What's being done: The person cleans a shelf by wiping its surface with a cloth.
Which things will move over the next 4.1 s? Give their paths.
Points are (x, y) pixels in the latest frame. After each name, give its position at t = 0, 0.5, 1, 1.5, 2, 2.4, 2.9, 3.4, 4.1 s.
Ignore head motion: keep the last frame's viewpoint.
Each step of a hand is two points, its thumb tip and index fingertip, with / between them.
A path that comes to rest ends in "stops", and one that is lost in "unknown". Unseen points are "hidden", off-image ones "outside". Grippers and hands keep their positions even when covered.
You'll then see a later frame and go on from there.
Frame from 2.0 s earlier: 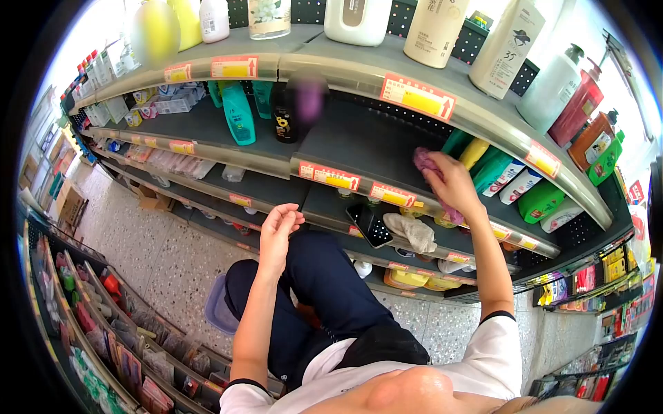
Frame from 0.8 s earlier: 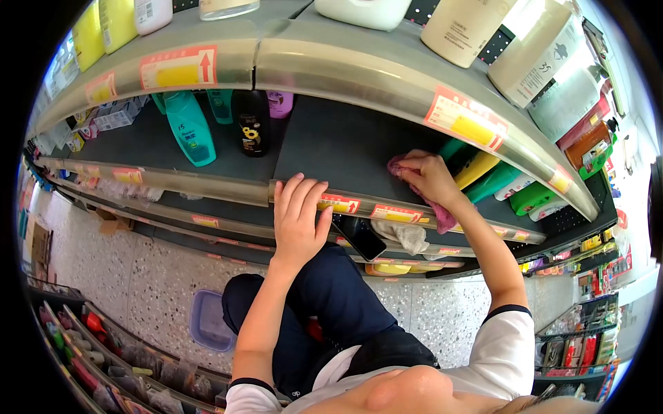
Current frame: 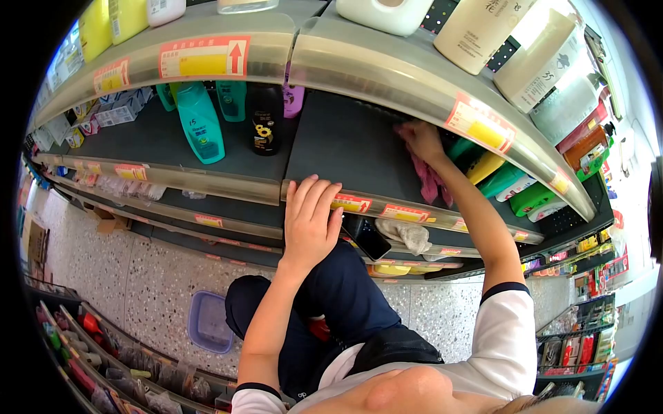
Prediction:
pink cleaning cloth: (425, 172) (415, 155) (417, 157) (414, 172) (413, 184) (407, 184) (409, 181) (404, 171) (411, 186)
right hand: (398, 129)/(401, 125) (394, 111)/(401, 98) (395, 119)/(397, 119) (408, 175)/(401, 168) (421, 204)/(410, 196) (414, 197)/(406, 190) (395, 172)/(389, 164) (391, 166)/(385, 158) (422, 206)/(410, 197)

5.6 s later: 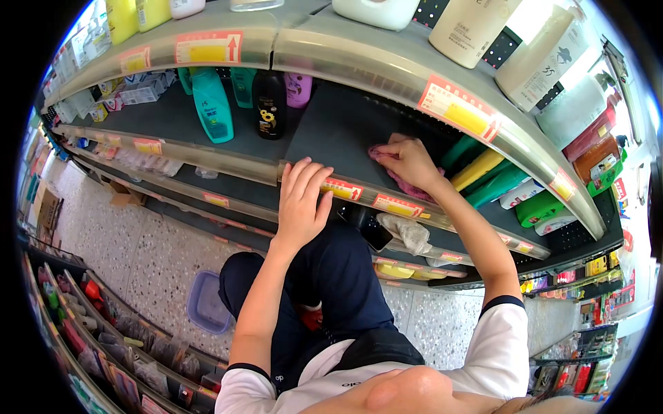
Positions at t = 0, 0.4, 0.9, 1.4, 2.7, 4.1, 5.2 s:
pink cleaning cloth: (395, 172) (395, 173) (396, 175) (378, 168) (387, 176) (378, 169) (405, 169)
right hand: (379, 159)/(374, 151) (399, 188)/(389, 179) (405, 196)/(394, 187) (380, 177)/(372, 169) (393, 194)/(381, 185) (365, 163)/(360, 154) (397, 156)/(396, 148)

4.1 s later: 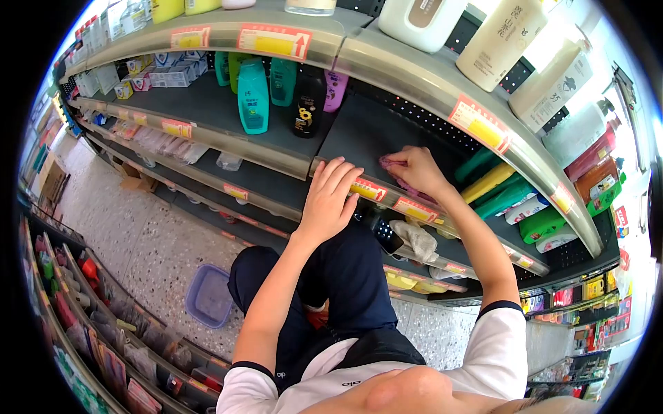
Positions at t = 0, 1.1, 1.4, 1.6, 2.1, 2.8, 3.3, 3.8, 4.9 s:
pink cleaning cloth: (400, 175) (423, 177) (419, 171) (418, 171) (434, 183) (432, 163) (430, 167) (424, 169) (433, 177)
right hand: (389, 167)/(385, 159) (417, 165)/(416, 157) (414, 171)/(410, 162) (415, 169)/(409, 161) (421, 151)/(415, 145) (421, 124)/(419, 118) (422, 134)/(417, 128) (421, 167)/(415, 160) (417, 143)/(410, 138)

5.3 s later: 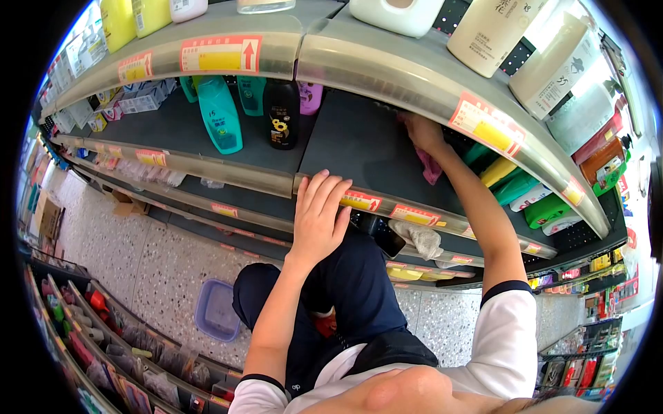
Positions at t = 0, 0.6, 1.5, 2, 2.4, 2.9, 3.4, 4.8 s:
pink cleaning cloth: (426, 160) (421, 153) (428, 168) (427, 173) (416, 163) (413, 164) (428, 175) (424, 165)
left hand: (346, 209)/(347, 183) (400, 346)/(398, 342) (392, 362)/(393, 342) (367, 362)/(365, 335) (356, 268)/(357, 252) (359, 203)/(355, 177) (357, 205)/(354, 184) (357, 204)/(354, 184)
right hand: (407, 118)/(403, 111) (404, 110)/(401, 102) (409, 140)/(401, 136) (409, 143)/(400, 136) (412, 171)/(403, 165) (411, 172)/(401, 167) (405, 140)/(395, 135) (403, 130)/(397, 126)

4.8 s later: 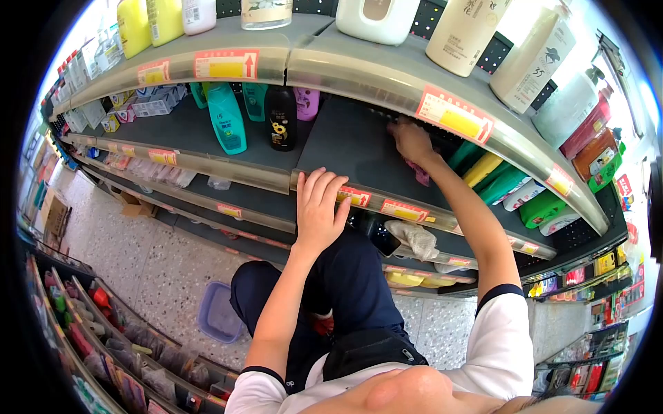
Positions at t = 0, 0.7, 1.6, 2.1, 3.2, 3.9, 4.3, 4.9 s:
pink cleaning cloth: (415, 166) (398, 165) (415, 175) (412, 162) (409, 161) (390, 165) (390, 153) (409, 163)
right hand: (395, 133)/(390, 130) (396, 175)/(387, 170) (390, 144)/(382, 140) (388, 118)/(384, 109) (390, 149)/(387, 147) (386, 175)/(377, 169) (382, 154)/(376, 151) (382, 119)/(376, 113)

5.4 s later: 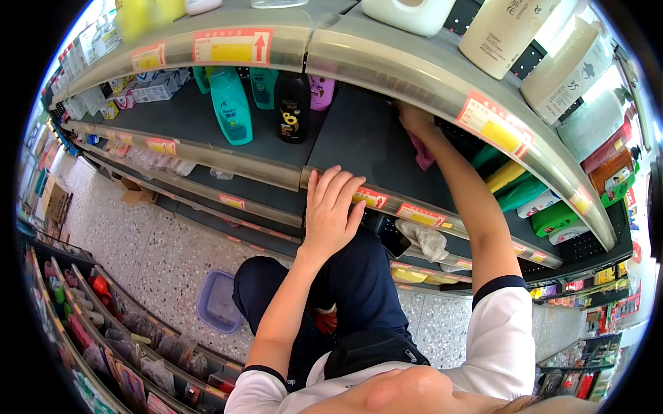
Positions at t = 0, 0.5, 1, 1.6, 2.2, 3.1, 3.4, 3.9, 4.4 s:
pink cleaning cloth: (422, 150) (427, 159) (428, 152) (438, 159) (412, 174) (395, 163) (387, 152) (391, 158) (408, 177)
right hand: (398, 102)/(394, 90) (407, 128)/(403, 121) (433, 148)/(442, 137) (438, 136)/(448, 126) (406, 179)/(401, 159) (389, 163)/(380, 153) (382, 148)/(372, 139) (387, 157)/(377, 148) (404, 180)/(393, 170)

